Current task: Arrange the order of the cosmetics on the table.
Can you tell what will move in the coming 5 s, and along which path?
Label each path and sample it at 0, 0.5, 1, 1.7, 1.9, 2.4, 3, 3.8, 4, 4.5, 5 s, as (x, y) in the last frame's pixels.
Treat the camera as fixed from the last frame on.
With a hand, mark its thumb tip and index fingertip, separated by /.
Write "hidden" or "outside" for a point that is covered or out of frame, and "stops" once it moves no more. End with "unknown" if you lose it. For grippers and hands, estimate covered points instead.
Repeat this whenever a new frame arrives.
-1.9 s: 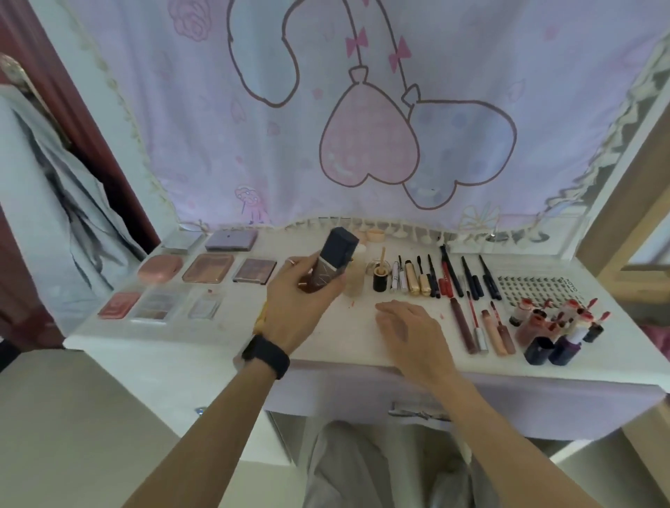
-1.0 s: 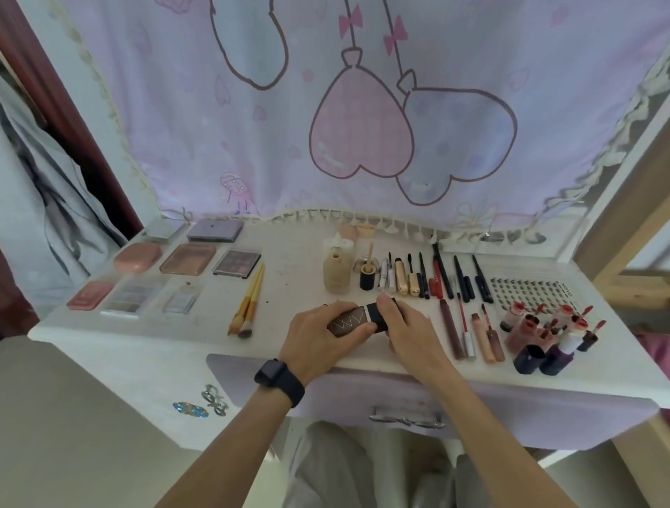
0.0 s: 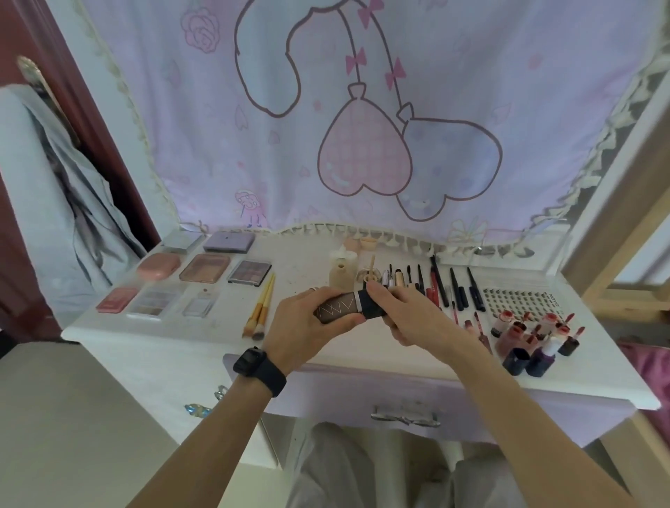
brown glass foundation bottle: (336, 308) (294, 282) (295, 293) (333, 306) (330, 306) (333, 309) stops
black square bottle cap: (370, 304) (406, 260) (364, 307) (367, 313) (365, 316) stops
pair of yellow makeup brushes: (260, 309) (260, 309) (260, 309) (260, 309) (260, 309) (260, 309) (260, 309) (282, 301) (296, 306) stops
left hand: (362, 316)/(348, 292) (313, 277)/(311, 273) (305, 283)/(308, 276) (346, 306)/(334, 286) (342, 312)/(329, 291) (341, 318)/(327, 299) (339, 325)/(324, 301) (284, 310)/(276, 307) (305, 314)/(290, 312) (299, 312)/(293, 308) (292, 310)/(288, 303)
right hand: (368, 282)/(380, 312) (405, 236)/(403, 265) (364, 304)/(362, 302) (365, 320)/(369, 301) (366, 323)/(370, 304) (369, 327)/(376, 310) (368, 328)/(378, 308) (380, 346)/(391, 332) (380, 347)/(391, 332) (380, 348)/(390, 332) (379, 351)/(384, 338)

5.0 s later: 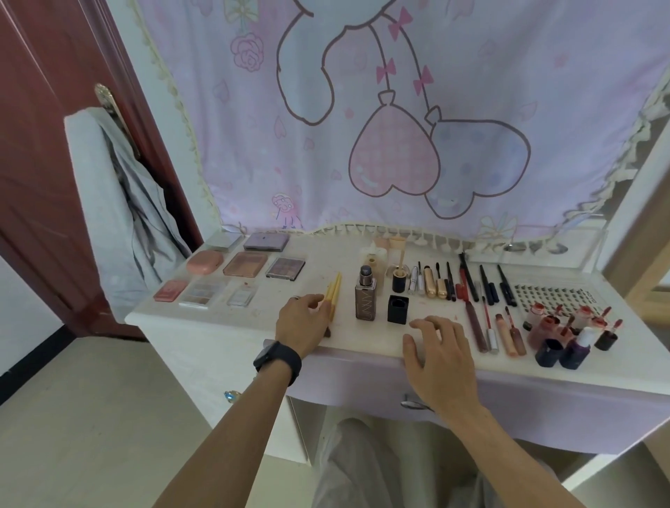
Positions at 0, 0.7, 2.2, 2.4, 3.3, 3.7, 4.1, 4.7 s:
dark nine-shade eyeshadow palette: (285, 268) (290, 268) (427, 327) (435, 330) (446, 343) (429, 347) (410, 373) (333, 348)
left hand: (326, 299)/(322, 294) (296, 276)/(282, 261) (431, 345)/(407, 293) (446, 351)/(418, 295) (443, 330)/(451, 348) (426, 327)/(440, 348) (422, 338)/(403, 321) (352, 370)/(336, 314)
right hand: (410, 339)/(415, 328) (350, 357)/(350, 332) (433, 335)/(415, 342) (441, 336)/(417, 345) (439, 373)/(448, 330) (452, 339)/(443, 322) (449, 321)/(429, 328) (390, 328)/(373, 333)

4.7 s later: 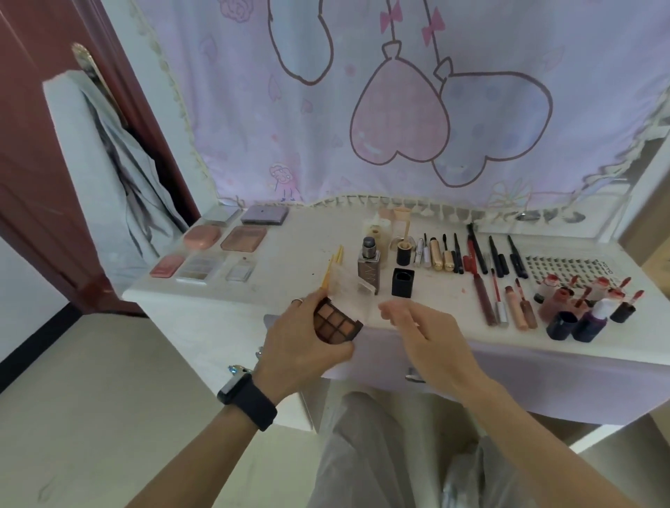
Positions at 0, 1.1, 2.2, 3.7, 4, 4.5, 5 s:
dark nine-shade eyeshadow palette: (335, 323) (341, 216) (333, 223) stops
lavender mirrored compact: (265, 214) (265, 214) (288, 211) (333, 264) (355, 279) (328, 289) (312, 287)
left hand: (355, 345)/(337, 288) (349, 219)/(322, 207) (297, 220)/(290, 218) (331, 286)/(334, 232) (353, 292)/(328, 248) (350, 297)/(323, 265) (329, 296)/(304, 266)
right hand: (394, 301)/(376, 307) (355, 332)/(348, 314) (354, 332)/(346, 313) (381, 251)/(367, 258) (379, 288)/(367, 291) (359, 305)/(345, 285) (340, 297)/(322, 291)

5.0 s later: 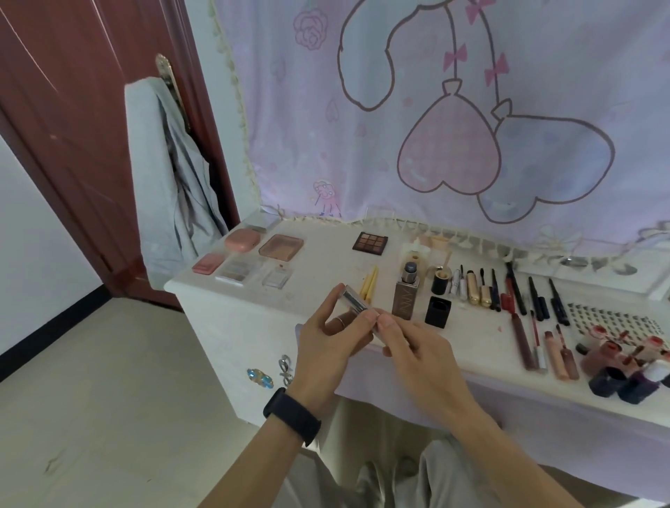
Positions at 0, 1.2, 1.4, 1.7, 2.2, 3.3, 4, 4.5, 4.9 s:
lavender mirrored compact: (358, 305) (367, 320) (366, 329) (361, 330) (358, 325) (333, 274) (297, 289) (277, 259) (296, 212)
left hand: (371, 316)/(347, 282) (371, 302)/(360, 285) (375, 318)/(370, 290) (368, 320)/(359, 286) (362, 321)/(357, 275) (322, 271)/(329, 262) (303, 334)/(293, 286) (295, 290)/(286, 255) (319, 228)/(297, 224)
right hand: (384, 318)/(366, 310) (370, 326)/(361, 307) (378, 325)/(359, 316) (365, 337)/(353, 314) (360, 327)/(340, 306) (365, 265)/(348, 289) (324, 278)/(305, 290) (317, 280)/(312, 276) (285, 303)/(312, 292)

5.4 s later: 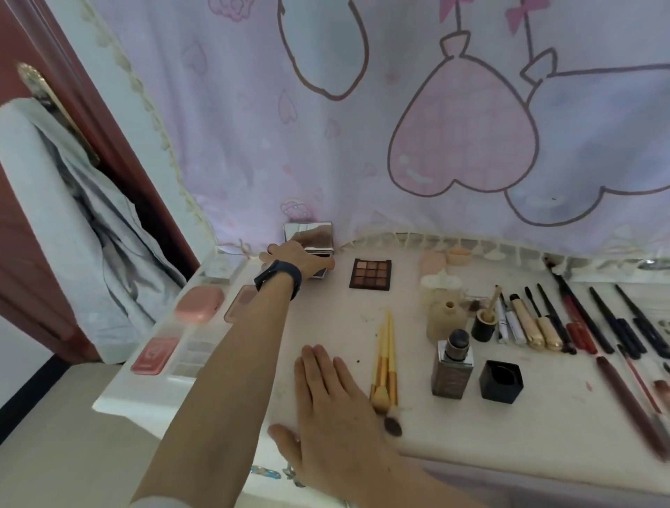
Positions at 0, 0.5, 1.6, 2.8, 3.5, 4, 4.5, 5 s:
lavender mirrored compact: (310, 249) (316, 252) (310, 263) stops
pink palette with translucent lid: (241, 305) (241, 305) (258, 303) outside outside outside outside outside
left hand: (331, 264)/(304, 252) (339, 267)/(297, 258) (285, 297)/(247, 303) outside/(336, 413) outside/(462, 472) outside/(423, 466) outside/(337, 473) outside/(347, 450)
right hand: (279, 422)/(312, 372) (279, 421)/(308, 365) (274, 421)/(306, 364) (417, 477)/(396, 480) outside/(429, 494) outside (431, 474)/(399, 492) (399, 461)/(375, 477)

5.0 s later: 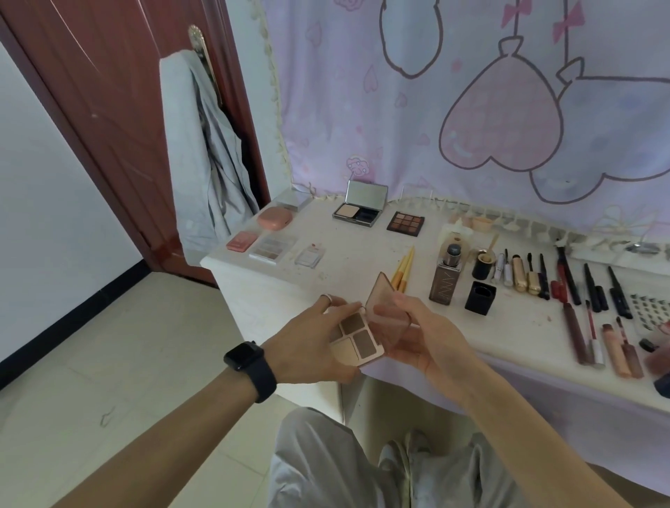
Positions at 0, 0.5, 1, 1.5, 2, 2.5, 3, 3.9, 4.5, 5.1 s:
pink palette with translucent lid: (362, 332) (369, 323) (364, 252) (388, 241) (406, 234) (408, 236) (403, 240) (392, 245) stops
small clear plastic case: (310, 256) (310, 256) (310, 256) (310, 256) (310, 256) (310, 256) (310, 256) (315, 260) (403, 312) (425, 314)
left hand: (361, 368)/(363, 298) (373, 352)/(364, 288) (373, 270)/(345, 253) (391, 256)/(361, 246) (413, 251)/(385, 244) (413, 250)/(383, 242) (385, 238)/(367, 230) (328, 255)/(311, 247) (409, 326)/(402, 282) (437, 329)/(426, 290)
right hand: (393, 295)/(376, 309) (397, 289)/(371, 301) (436, 342)/(437, 336) (428, 342)/(433, 333) (426, 340)/(431, 333) (424, 341)/(432, 333) (426, 343)/(431, 333) (429, 342)/(434, 327) (437, 308)/(430, 307) (433, 327)/(422, 324)

